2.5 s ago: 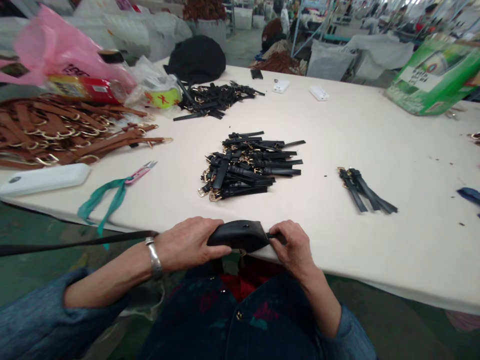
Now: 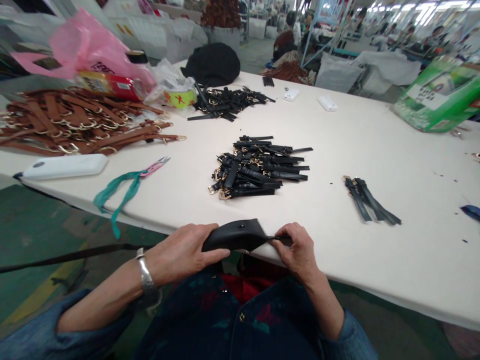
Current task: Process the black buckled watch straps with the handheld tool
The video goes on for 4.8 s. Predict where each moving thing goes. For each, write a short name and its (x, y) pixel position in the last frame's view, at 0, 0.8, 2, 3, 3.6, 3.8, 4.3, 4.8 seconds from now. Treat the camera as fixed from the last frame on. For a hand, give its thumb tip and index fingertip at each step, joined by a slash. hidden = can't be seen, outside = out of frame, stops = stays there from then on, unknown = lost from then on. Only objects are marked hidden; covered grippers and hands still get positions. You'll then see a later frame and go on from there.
black electric trimmer: (233, 236) (224, 233) (223, 239) (197, 234) (189, 241) (190, 242) (215, 237) (216, 234)
black buckled strap: (277, 238) (278, 225) (273, 238) (352, 191) (360, 198) stops
black buckled strap: (248, 193) (248, 193) (248, 193) (248, 193) (258, 202) (263, 223) (271, 234) (272, 236)
left hand: (228, 249)/(220, 245) (219, 248)/(210, 243) (217, 254)/(212, 247) (188, 249)/(187, 240) (181, 256)/(182, 250) (183, 257)/(182, 251) (210, 249)/(201, 243) (210, 247)/(200, 241)
right hand: (276, 240)/(279, 240) (282, 231)/(281, 229) (265, 244)/(260, 237) (337, 187)/(343, 177) (244, 205)/(241, 198) (250, 226)/(248, 220) (255, 237)/(253, 231) (259, 239)/(252, 231)

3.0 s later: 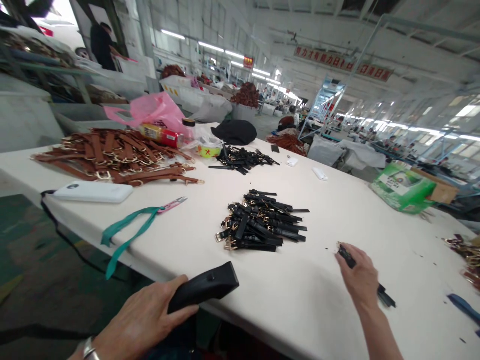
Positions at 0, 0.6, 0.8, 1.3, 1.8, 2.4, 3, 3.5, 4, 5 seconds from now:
black electric trimmer: (203, 287) (193, 294) (194, 296) (221, 293) (221, 290) (222, 288) (223, 289) (219, 294) (226, 295) (219, 289)
black buckled strap: (350, 261) (358, 270) stops
black buckled strap: (251, 246) (261, 258) (265, 284) (271, 299) (272, 302) (270, 309) stops
left hand: (193, 304)/(190, 293) (184, 313)/(181, 306) (187, 313)/(182, 306) (215, 308)/(205, 299) (215, 306)/(204, 296) (214, 306)/(203, 296) (215, 306)/(204, 296) (211, 312)/(201, 299) (215, 312)/(207, 301) (211, 306)/(203, 296)
right hand: (336, 254)/(340, 245) (251, 259)/(249, 252) (254, 286)/(253, 278) (258, 300)/(256, 292) (262, 304)/(256, 292) (260, 304)/(261, 297) (271, 312)/(269, 305) (261, 304)/(256, 302) (265, 300)/(259, 303) (261, 297)/(257, 292)

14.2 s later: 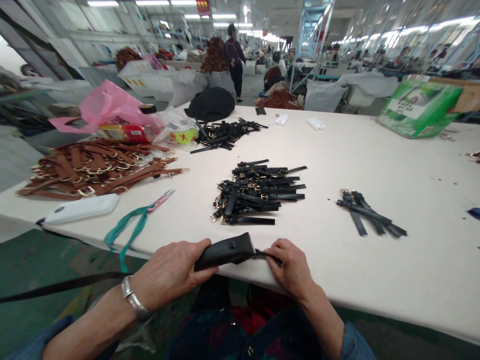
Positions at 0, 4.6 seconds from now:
black electric trimmer: (223, 253) (237, 250)
black buckled strap: (272, 257) (277, 266)
left hand: (213, 269)/(206, 262) (215, 261)/(227, 243)
right hand: (270, 257)/(263, 255) (273, 268)/(270, 264)

